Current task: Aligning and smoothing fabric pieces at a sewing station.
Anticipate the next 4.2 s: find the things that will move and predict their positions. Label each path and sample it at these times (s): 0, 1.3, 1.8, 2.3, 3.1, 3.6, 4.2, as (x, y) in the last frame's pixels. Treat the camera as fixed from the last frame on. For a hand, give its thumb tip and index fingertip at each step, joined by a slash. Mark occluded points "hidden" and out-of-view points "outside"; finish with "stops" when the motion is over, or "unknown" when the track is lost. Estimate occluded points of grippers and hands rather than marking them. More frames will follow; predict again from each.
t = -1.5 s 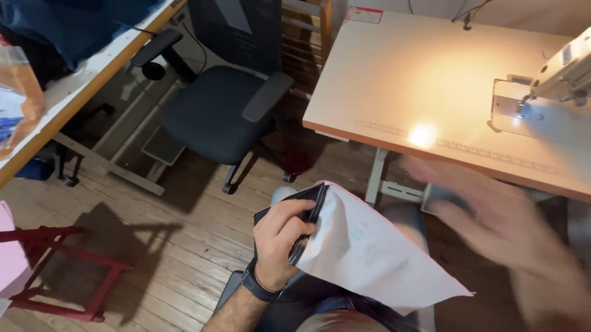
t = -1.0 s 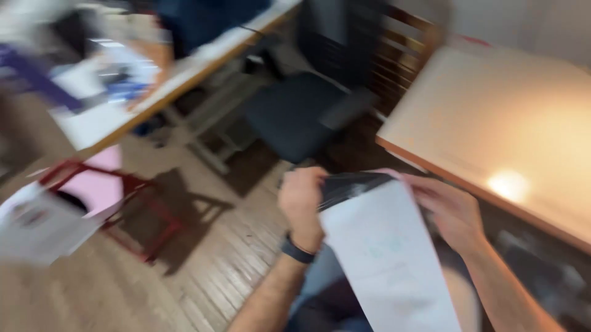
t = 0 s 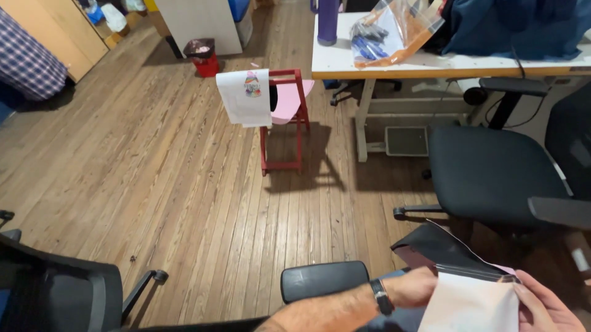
pink, white and black sewn fabric piece: (462, 281) (499, 299) (511, 301) outside outside outside outside
left hand: (450, 284)/(456, 290) (498, 329)/(501, 314) outside/(521, 315) outside outside outside (559, 287)/(586, 280)

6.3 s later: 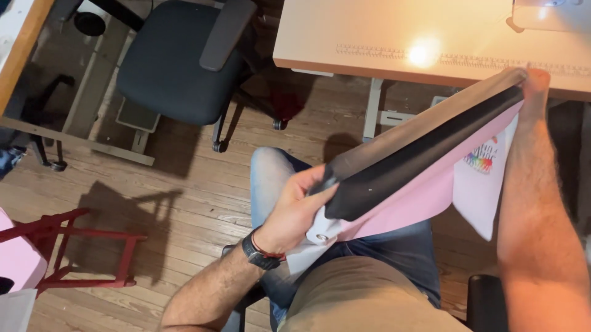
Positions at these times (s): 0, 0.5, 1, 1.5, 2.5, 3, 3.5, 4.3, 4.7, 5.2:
pink, white and black sewn fabric piece: (420, 161) (480, 134) (519, 145) (457, 167) (394, 166) (330, 201) (322, 209) (306, 195) (320, 162) (357, 119)
left hand: (343, 186)/(348, 179) (366, 225)/(354, 207) (388, 183)/(386, 178) (380, 204)/(379, 182) (337, 245)/(337, 199) (325, 249)/(322, 213) (317, 248)/(316, 219) (232, 165)/(238, 158) (267, 120)/(275, 113) (297, 42)/outside

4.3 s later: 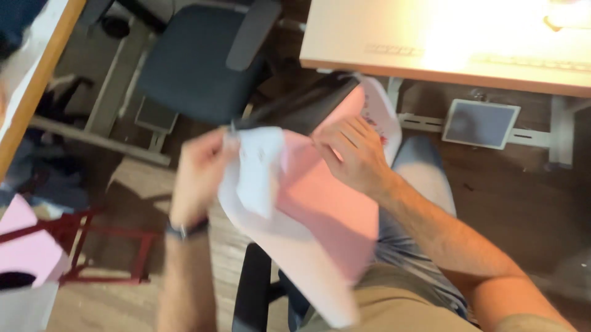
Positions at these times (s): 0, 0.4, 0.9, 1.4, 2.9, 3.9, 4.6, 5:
pink, white and black sewn fabric piece: (309, 180) (325, 144) (364, 103) (348, 106) (337, 58) (321, 0) outside outside
left hand: (237, 148)/(243, 141) (273, 99)/(282, 92) (307, 20)/outside (271, 74)/(286, 78) (302, 33)/(298, 35) (295, 12)/(302, 33) (279, 4)/(291, 26) (277, 6)/(289, 29)
right hand: (316, 136)/(321, 144) (306, 192)/(315, 148) (457, 47)/(453, 41) (361, 67)/(357, 83) outside/(340, 13) outside/(355, 11) outside/(342, 11) outside/(337, 10)

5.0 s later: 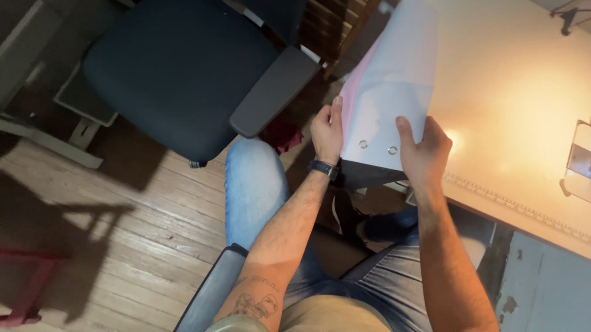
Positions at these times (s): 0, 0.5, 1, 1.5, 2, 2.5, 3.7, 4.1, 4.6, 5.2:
pink, white and black sewn fabric piece: (388, 97) (389, 101) (390, 102) (396, 112) (395, 116) (396, 117) (383, 127) (377, 138) (390, 137) (372, 130)
left hand: (340, 102)/(341, 124) (342, 101)/(343, 124) (340, 103)/(342, 125) (337, 113)/(340, 133) (338, 122)/(339, 139) (338, 127)/(341, 146) (326, 140)/(331, 156) (327, 151)/(332, 164) (347, 135)/(355, 142) (332, 132)/(341, 149)
right hand: (397, 119)/(411, 140) (400, 120)/(411, 139) (400, 122)/(416, 145) (412, 132)/(422, 154) (403, 143)/(426, 165) (411, 143)/(425, 165) (405, 147)/(416, 161) (412, 158)/(421, 171) (416, 141)/(414, 135) (408, 122)/(412, 145)

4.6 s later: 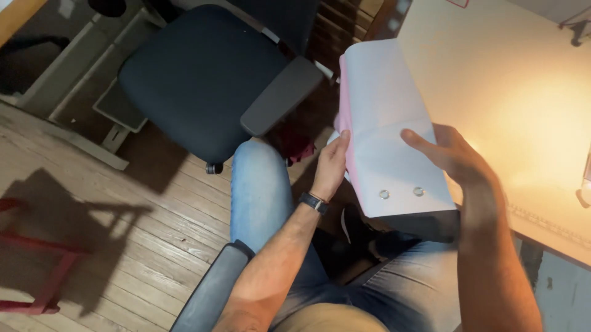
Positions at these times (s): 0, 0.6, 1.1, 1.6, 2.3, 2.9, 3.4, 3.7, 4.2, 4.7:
pink, white and black sewn fabric piece: (388, 138) (371, 132) (370, 130) (374, 133) (369, 138) (367, 145) (374, 133) (374, 129) (373, 124) (371, 133)
left hand: (346, 136)/(356, 144) (332, 133)/(341, 149) (332, 139)/(341, 144) (329, 141)/(339, 145) (327, 135)/(336, 141) (339, 151)/(338, 166) (338, 119)/(347, 132) (335, 112)/(344, 133) (337, 115)/(339, 141) (338, 119)/(336, 146)
right hand: (411, 142)/(412, 137) (406, 124)/(410, 148) (404, 130)/(413, 154) (409, 130)/(410, 153) (398, 132)/(404, 154) (413, 147)/(413, 159) (391, 115)/(398, 121) (391, 110)/(394, 125) (393, 121)/(399, 140) (406, 125)/(407, 124)

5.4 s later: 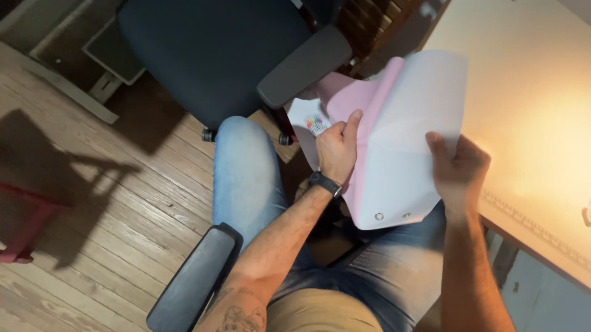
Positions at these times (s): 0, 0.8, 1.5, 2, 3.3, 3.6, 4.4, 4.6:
pink, white and black sewn fabric piece: (388, 138) (386, 132) (391, 131) (392, 130) (383, 140) (386, 138) (379, 155) (381, 152)
left hand: (358, 119)/(348, 151) (344, 103)/(356, 136) (354, 108)/(357, 130) (338, 101)/(348, 116) (338, 112)/(345, 130) (340, 117)/(348, 127) (364, 122)/(369, 130) (363, 119)/(362, 131)
right hand: (432, 139)/(436, 159) (424, 134)/(435, 148) (427, 107)/(427, 139) (431, 108)/(428, 143) (425, 128)/(431, 156) (431, 131)/(437, 162) (427, 147)/(436, 161) (410, 118)/(424, 121)

